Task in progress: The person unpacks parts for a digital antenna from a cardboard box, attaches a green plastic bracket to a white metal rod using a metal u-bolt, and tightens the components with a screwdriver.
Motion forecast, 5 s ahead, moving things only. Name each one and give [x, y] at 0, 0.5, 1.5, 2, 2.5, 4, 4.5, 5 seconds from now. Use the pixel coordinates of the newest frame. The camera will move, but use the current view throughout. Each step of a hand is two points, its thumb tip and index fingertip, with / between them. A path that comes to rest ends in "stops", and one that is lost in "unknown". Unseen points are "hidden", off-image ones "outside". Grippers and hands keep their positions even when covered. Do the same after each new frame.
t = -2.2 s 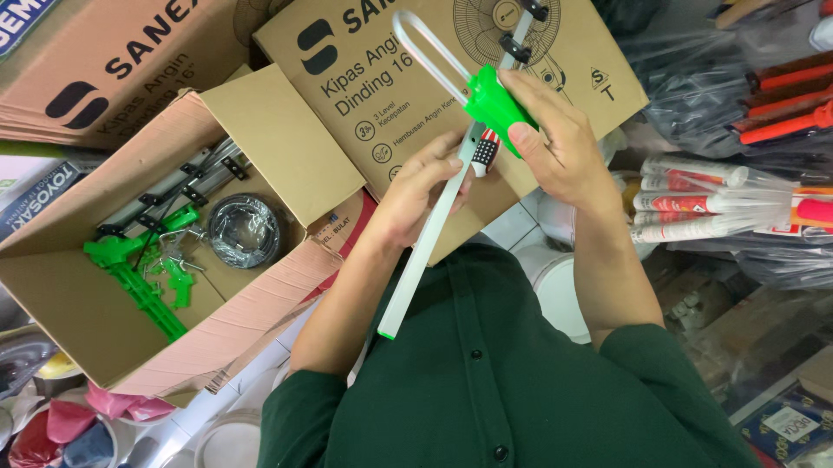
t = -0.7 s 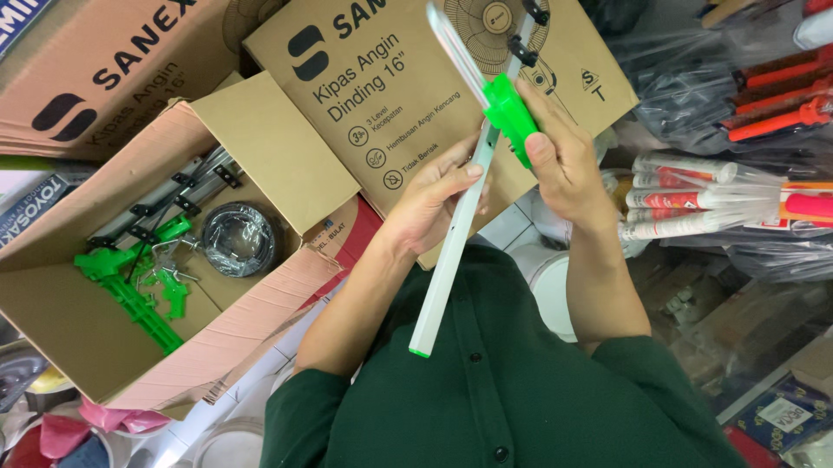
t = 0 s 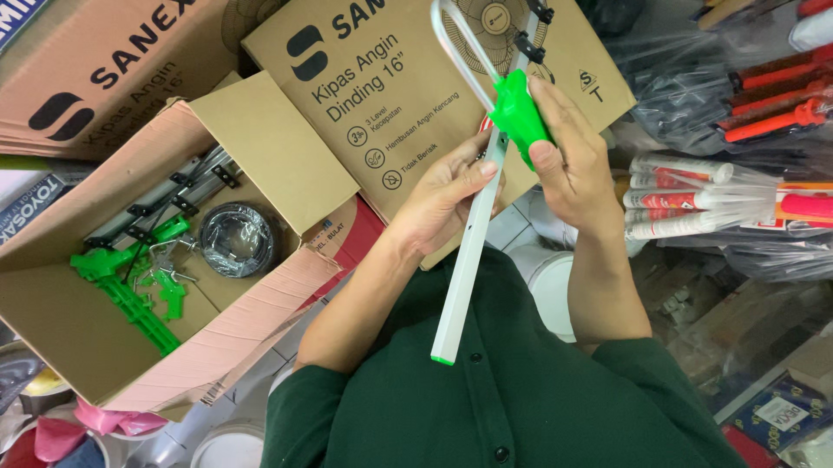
white metal rod with black clips: [496, 151] [496, 148] [484, 146] [469, 157] [444, 146] [456, 134] [431, 115] [448, 135]
green plastic bracket with metal loops: [519, 116] [525, 148] [499, 193] [496, 196] [527, 179] [539, 163] [528, 177] [487, 140]
left hand: [490, 165]/[502, 128] [498, 186]/[494, 133] [462, 246]/[460, 169] [455, 235]/[448, 159] [410, 195]/[437, 170] [451, 177]/[435, 155] [421, 154]/[404, 133] [444, 175]/[427, 156]
right hand: [533, 145]/[536, 86] [501, 187]/[545, 115] [445, 221]/[515, 172] [454, 218]/[514, 169] [494, 211]/[539, 141] [512, 201]/[556, 147] [554, 205]/[557, 170] [492, 184]/[507, 119]

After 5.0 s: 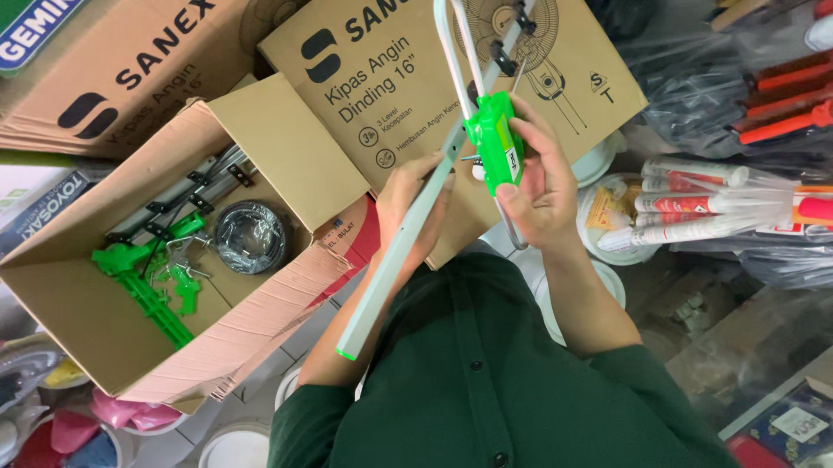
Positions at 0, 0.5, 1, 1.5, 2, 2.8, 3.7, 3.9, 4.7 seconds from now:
white metal rod with black clips: [457, 138] [462, 148] [463, 147] [478, 151] [496, 150] [510, 148] [512, 142] stops
green plastic bracket with metal loops: [496, 143] [498, 139] [497, 142] [511, 152] [523, 160] [534, 165] stops
left hand: [452, 177]/[435, 158] [459, 186]/[446, 168] [461, 187]/[447, 166] [490, 217]/[465, 169] [488, 211]/[471, 162] [499, 207]/[498, 167] [501, 211]/[495, 177] [501, 210]/[495, 178] [502, 206]/[491, 171]
right hand: [500, 188]/[516, 122] [501, 183]/[516, 119] [501, 186]/[515, 122] [499, 194]/[534, 139] [501, 196]/[548, 153] [504, 200]/[560, 159] stops

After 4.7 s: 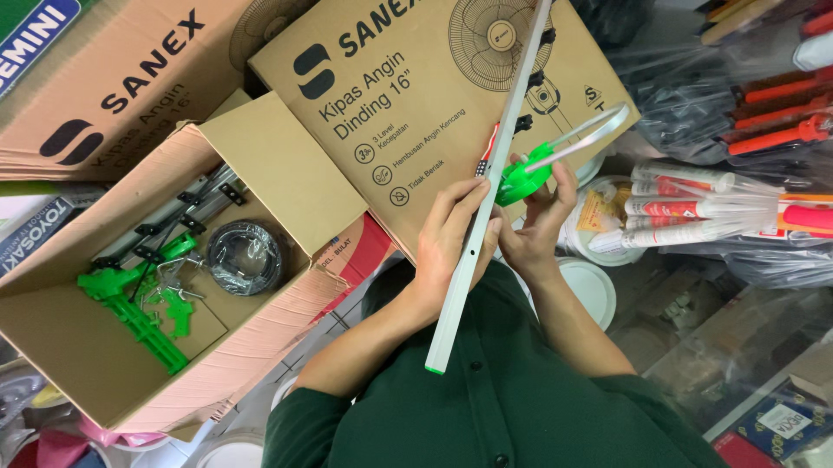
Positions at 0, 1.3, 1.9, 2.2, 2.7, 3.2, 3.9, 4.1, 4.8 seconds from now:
white metal rod with black clips: [500, 153] [469, 152] [466, 145] [466, 142] [469, 145] [472, 148] [476, 151] [478, 151] [484, 157]
green plastic bracket with metal loops: [525, 174] [498, 148] [492, 137] [493, 137] [490, 137] [483, 139] [489, 142] [488, 139] [502, 150]
left hand: [495, 218]/[484, 185] [466, 205]/[454, 161] [457, 196]/[450, 157] [455, 194]/[450, 154] [462, 198]/[454, 158] [465, 206]/[454, 166] [473, 211]/[460, 163] [470, 214]/[459, 165] [484, 217]/[470, 167]
right hand: [486, 208]/[553, 166] [493, 185]/[523, 123] [493, 173]/[508, 109] [486, 175]/[513, 110] [483, 175]/[505, 113] [486, 174]/[494, 117] [491, 178]/[504, 119] [492, 176]/[503, 117] [497, 188]/[526, 127]

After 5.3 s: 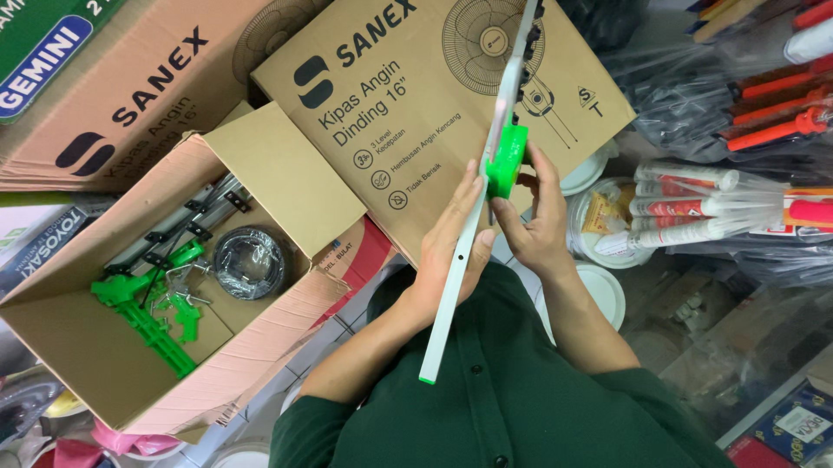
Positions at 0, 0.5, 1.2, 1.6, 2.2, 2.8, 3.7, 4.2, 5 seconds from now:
white metal rod with black clips: [485, 165] [485, 164] [500, 156] [482, 156] [466, 157] [445, 157] [473, 142] [466, 151] [458, 136]
green plastic bracket with metal loops: [506, 161] [507, 162] [522, 190] [501, 197] [483, 181] [461, 164] [467, 167] [463, 177] [452, 158]
left hand: [492, 230]/[478, 180] [492, 230]/[477, 176] [484, 256]/[488, 214] [459, 264]/[461, 223] [448, 257]/[447, 215] [434, 238]/[435, 194] [444, 243]/[448, 204] [450, 241]/[439, 205] [444, 260]/[447, 239]
right hand: [494, 200]/[530, 143] [490, 201]/[532, 147] [482, 218]/[554, 159] [469, 219]/[531, 166] [454, 218]/[505, 140] [444, 206]/[489, 139] [463, 196]/[468, 160] [458, 205]/[457, 169] [467, 257]/[469, 237]

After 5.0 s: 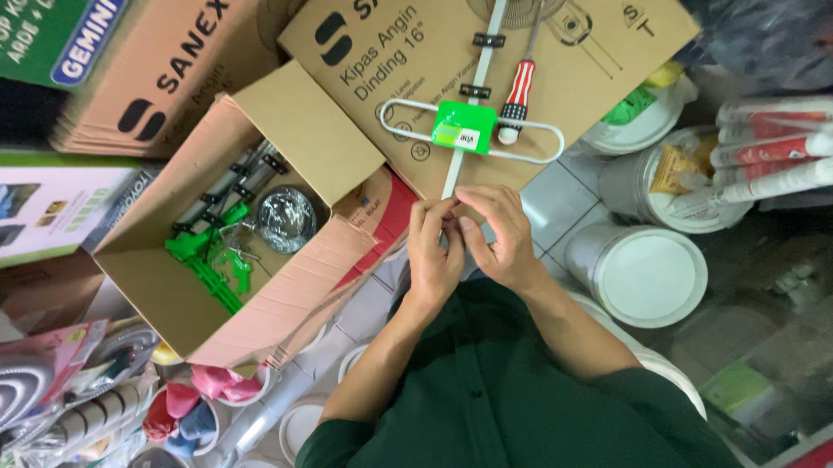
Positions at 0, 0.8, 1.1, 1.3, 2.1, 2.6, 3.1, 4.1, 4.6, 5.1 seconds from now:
open cardboard box of antenna parts: [237, 229] [237, 229] [237, 229] [237, 229] [237, 229] [237, 229] [216, 210] [273, 170] [233, 185] [281, 181]
left hand: [453, 222]/[453, 199] [360, 262]/[357, 239] [260, 287]/[256, 253] [195, 278]/[185, 249] [195, 280]/[187, 260] [200, 292]/[191, 264] [133, 273]/[62, 252] [200, 251]/[184, 224] [159, 245]/[144, 228] [201, 219]/[207, 207]
right hand: [466, 216]/[463, 193] [376, 239]/[363, 221] [289, 255]/[272, 238] [255, 260]/[239, 241] [247, 256]/[233, 241] [217, 273]/[197, 258] [308, 193]/[330, 160] [352, 134]/[362, 98] [227, 227]/[214, 210] [264, 217]/[270, 214]

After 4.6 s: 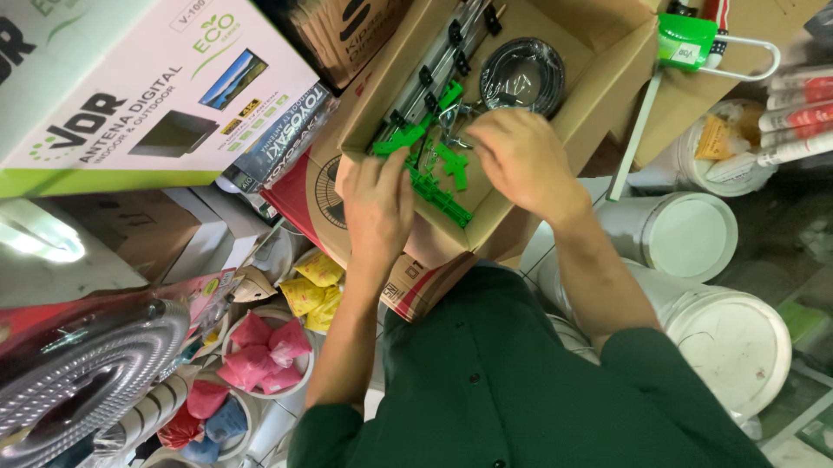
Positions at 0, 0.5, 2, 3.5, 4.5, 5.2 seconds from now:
open cardboard box of antenna parts: [488, 107] [472, 122] stops
left hand: [406, 175]/[405, 150] [400, 163]/[406, 150] [399, 166]/[406, 158] [398, 170]/[403, 158] [397, 166]/[405, 157] [508, 214]/[520, 183]
right hand: [480, 153]/[473, 133] [437, 170]/[437, 169] [436, 169]/[438, 162] [438, 161]/[437, 154] [432, 157]/[438, 153] [531, 166]/[530, 160]

